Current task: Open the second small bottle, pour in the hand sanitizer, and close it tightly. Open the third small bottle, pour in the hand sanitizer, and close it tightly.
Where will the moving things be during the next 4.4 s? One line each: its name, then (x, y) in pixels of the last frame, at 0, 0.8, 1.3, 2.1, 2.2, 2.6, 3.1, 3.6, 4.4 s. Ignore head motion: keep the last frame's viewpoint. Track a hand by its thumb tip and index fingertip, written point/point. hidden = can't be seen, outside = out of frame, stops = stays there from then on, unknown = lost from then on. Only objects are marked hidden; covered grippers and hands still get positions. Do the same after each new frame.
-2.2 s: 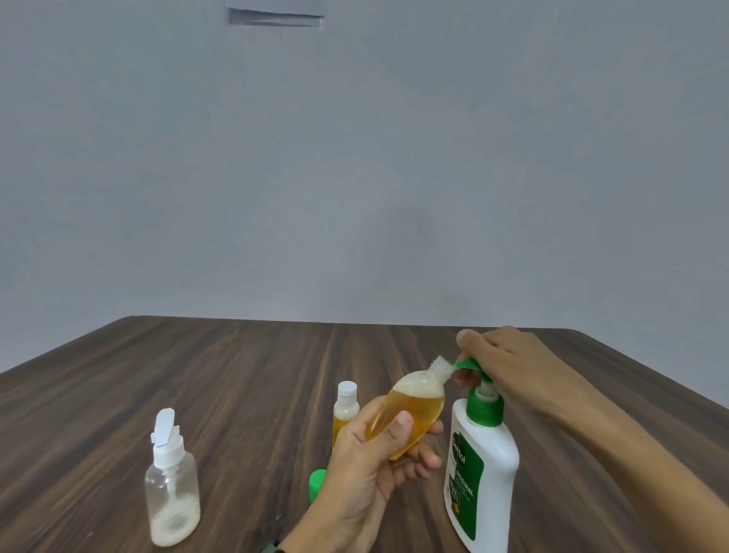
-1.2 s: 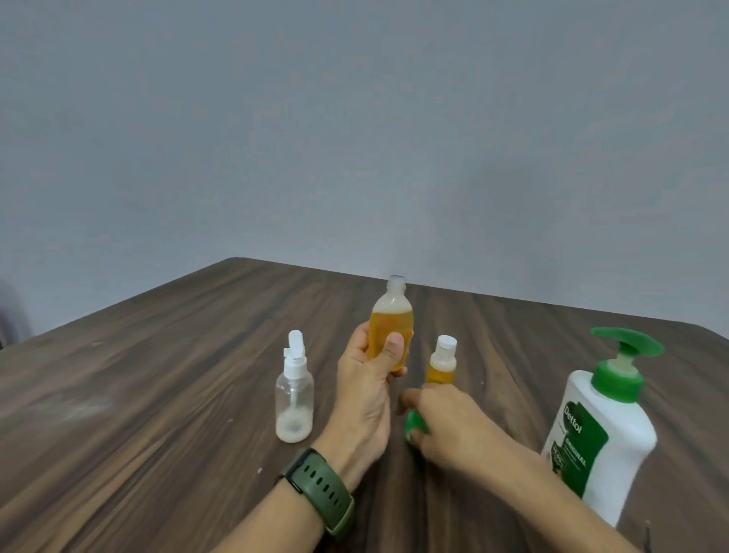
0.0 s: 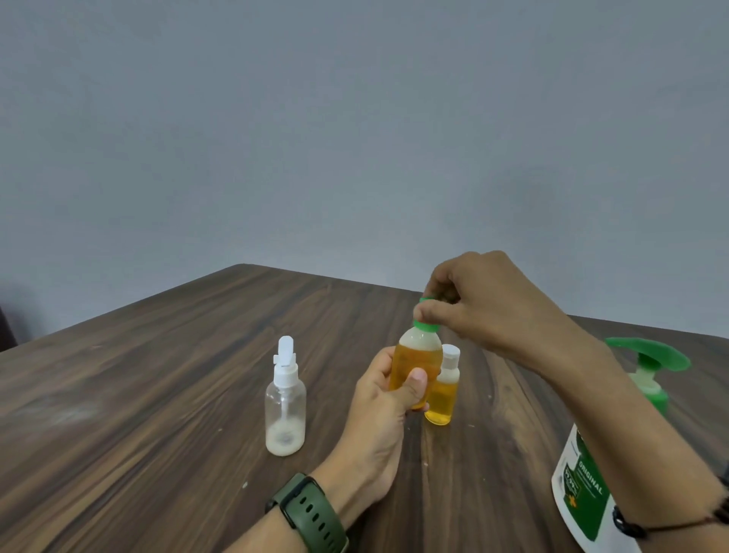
small oval bottle of amber liquid: (416, 365) (415, 365) (421, 369) (411, 366) (406, 370) (393, 368) (400, 400) (398, 399) (394, 398)
green screw cap: (426, 318) (427, 316) (431, 321) (425, 313) (424, 318) (416, 324) (408, 350) (405, 354) (401, 361)
left hand: (429, 367)/(432, 352) (424, 371)/(428, 353) (428, 375)/(434, 355) (420, 366)/(428, 352) (416, 367)/(423, 354) (396, 361)/(394, 333) (381, 355)/(380, 330) (408, 352)/(416, 322) (310, 396)/(291, 367)
right hand: (407, 304)/(423, 308) (429, 282)/(409, 287) (433, 306)/(403, 299) (403, 307)/(415, 313) (400, 305)/(420, 321) (392, 314)/(405, 323) (387, 336)/(403, 339) (393, 348)/(404, 344) (265, 388)/(278, 365)

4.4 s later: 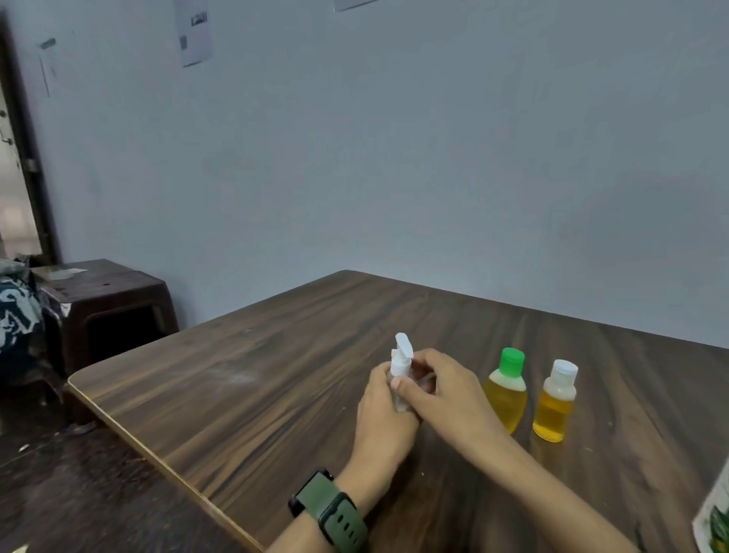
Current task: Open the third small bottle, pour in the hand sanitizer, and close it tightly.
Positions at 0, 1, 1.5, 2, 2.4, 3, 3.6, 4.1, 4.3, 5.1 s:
small round clear bottle: (401, 399) (578, 456) (572, 455) (578, 461) (569, 450) (577, 449) (561, 441) (506, 380) (508, 386) (642, 390)
white pump top with tube: (401, 363) (603, 393) (593, 394) (601, 403) (595, 397) (610, 388) (681, 293) (558, 391) (560, 461) (669, 467)
left hand: (427, 387)/(409, 359) (622, 459)/(615, 414) (617, 463)/(599, 420) (625, 474)/(612, 423) (618, 466)/(603, 413) (625, 459)/(608, 398) (600, 461)/(586, 405) (536, 391)/(520, 346) (538, 393)/(507, 344) (677, 403)/(665, 353)
right hand: (389, 374)/(399, 356) (566, 393)/(587, 372) (558, 402)/(582, 383) (610, 385)/(592, 371) (601, 391)/(584, 358) (593, 396)/(611, 345) (669, 289)/(674, 250) (552, 394)/(537, 379) (570, 458)/(545, 442) outside

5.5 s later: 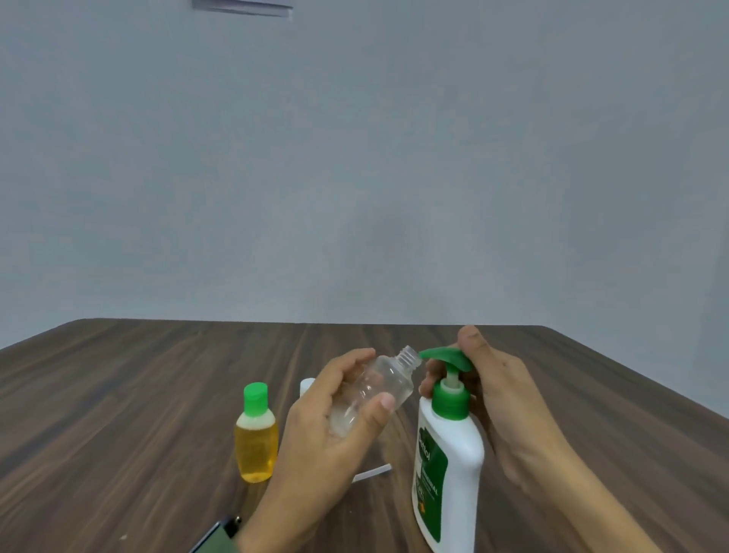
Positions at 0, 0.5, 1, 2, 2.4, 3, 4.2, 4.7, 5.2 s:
small round clear bottle: (374, 393) (377, 395) (360, 379) (355, 391) (358, 385) (352, 394) (353, 386) (358, 377) (354, 366)
white and green Dettol pump bottle: (447, 468) (442, 467) (423, 459) (424, 475) (427, 462) (421, 469) (422, 458) (427, 449) (424, 447)
left hand: (392, 401)/(384, 354) (402, 404)/(388, 348) (383, 398)/(365, 358) (376, 409)/(358, 364) (385, 394)/(363, 356) (377, 409)/(358, 367) (377, 401)/(359, 358) (382, 397)/(364, 351) (378, 385)/(360, 344)
right hand: (461, 329)/(423, 372) (451, 336)/(423, 393) (427, 335)/(400, 396) (417, 348)/(408, 371) (418, 350)/(430, 354) (415, 360)/(422, 351) (411, 349)/(412, 399) (406, 338)/(426, 360) (399, 321)/(416, 354)

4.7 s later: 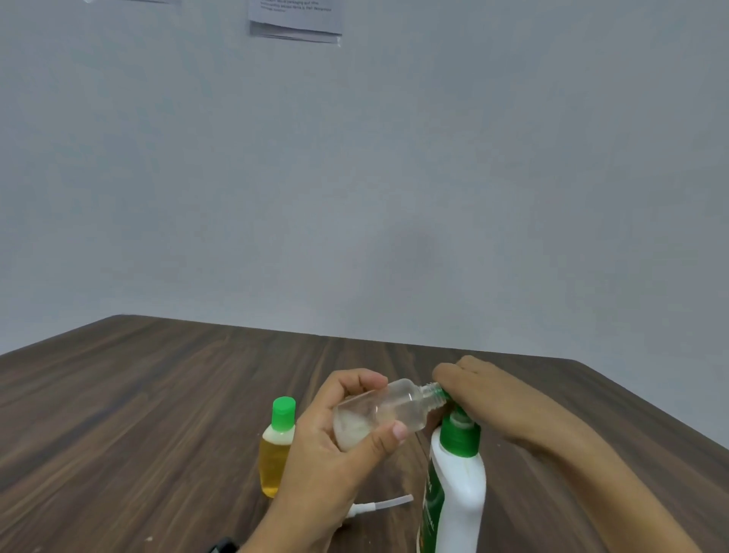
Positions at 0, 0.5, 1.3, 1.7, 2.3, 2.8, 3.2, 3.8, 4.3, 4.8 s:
small round clear bottle: (385, 413) (382, 401) (390, 412) (374, 411) (385, 414) (384, 411) (382, 434) (375, 430) (381, 426) (382, 414)
white and green Dettol pump bottle: (453, 496) (452, 495) (456, 501) (444, 511) (455, 515) (454, 511) (447, 534) (440, 524) (450, 520) (451, 506)
left hand: (410, 437)/(393, 385) (407, 424)/(389, 377) (417, 425)/(397, 384) (410, 429)/(381, 384) (417, 428)/(388, 385) (413, 426)/(387, 383) (408, 451)/(386, 403) (401, 465)/(382, 399) (403, 455)/(383, 397) (402, 444)/(384, 386)
right hand: (435, 371)/(456, 398) (428, 353)/(446, 391) (440, 367)/(453, 410) (426, 360)/(443, 399) (435, 365)/(451, 402) (432, 357)/(445, 392) (432, 389)/(447, 425) (426, 384)/(445, 412) (432, 392)/(444, 420) (433, 370)/(441, 416)

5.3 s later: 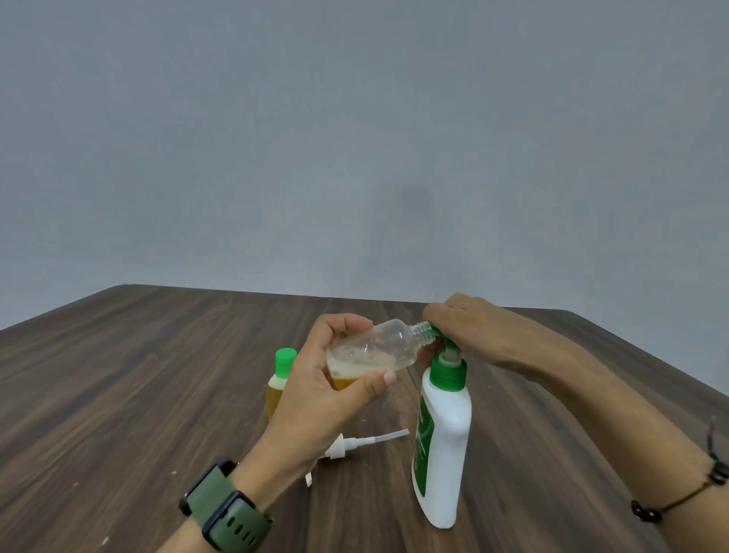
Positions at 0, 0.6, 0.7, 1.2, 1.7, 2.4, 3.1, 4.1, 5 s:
small round clear bottle: (376, 352) (372, 355) (372, 350) (372, 348) (371, 360) (371, 356) (371, 352) (374, 371) (373, 356)
left hand: (400, 379)/(374, 327) (400, 382)/(374, 335) (401, 377)/(373, 329) (393, 376)/(371, 328) (393, 387)/(374, 339) (402, 380)/(372, 335) (391, 384)/(369, 334) (400, 396)/(375, 350) (404, 384)/(373, 332)
right hand: (422, 305)/(437, 339) (420, 313)/(442, 338) (423, 309)/(443, 335) (425, 306)/(441, 328) (424, 320)/(440, 370) (425, 321)/(432, 363) (423, 304)/(433, 336) (428, 334)/(443, 360) (425, 311)/(444, 339)

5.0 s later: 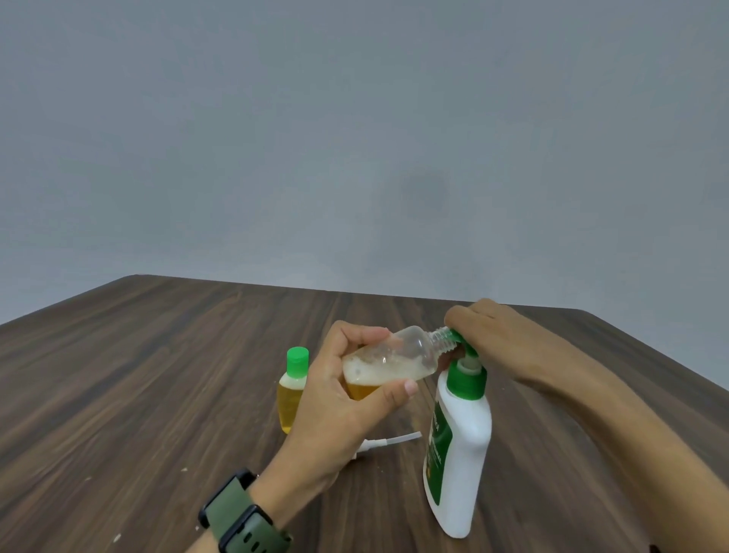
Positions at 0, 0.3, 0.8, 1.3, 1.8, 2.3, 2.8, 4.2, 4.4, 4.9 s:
small round clear bottle: (394, 360) (395, 367) (394, 370) (392, 359) (394, 366) (398, 366) (393, 367) (393, 368) (392, 382) (398, 374)
left hand: (427, 392)/(395, 335) (422, 397)/(396, 341) (419, 397)/(397, 347) (418, 386)/(395, 335) (420, 393)/(397, 342) (426, 392)/(400, 341) (417, 395)/(394, 345) (421, 401)/(395, 344) (417, 414)/(392, 359) (425, 407)/(399, 353)
right hand: (448, 313)/(469, 344) (445, 332)/(458, 352) (448, 340)/(462, 359) (447, 319)/(453, 343) (447, 315)/(463, 348) (447, 311)/(469, 366) (444, 316)/(458, 371) (448, 322)/(470, 338) (445, 342)/(453, 366) (453, 337)/(464, 356)

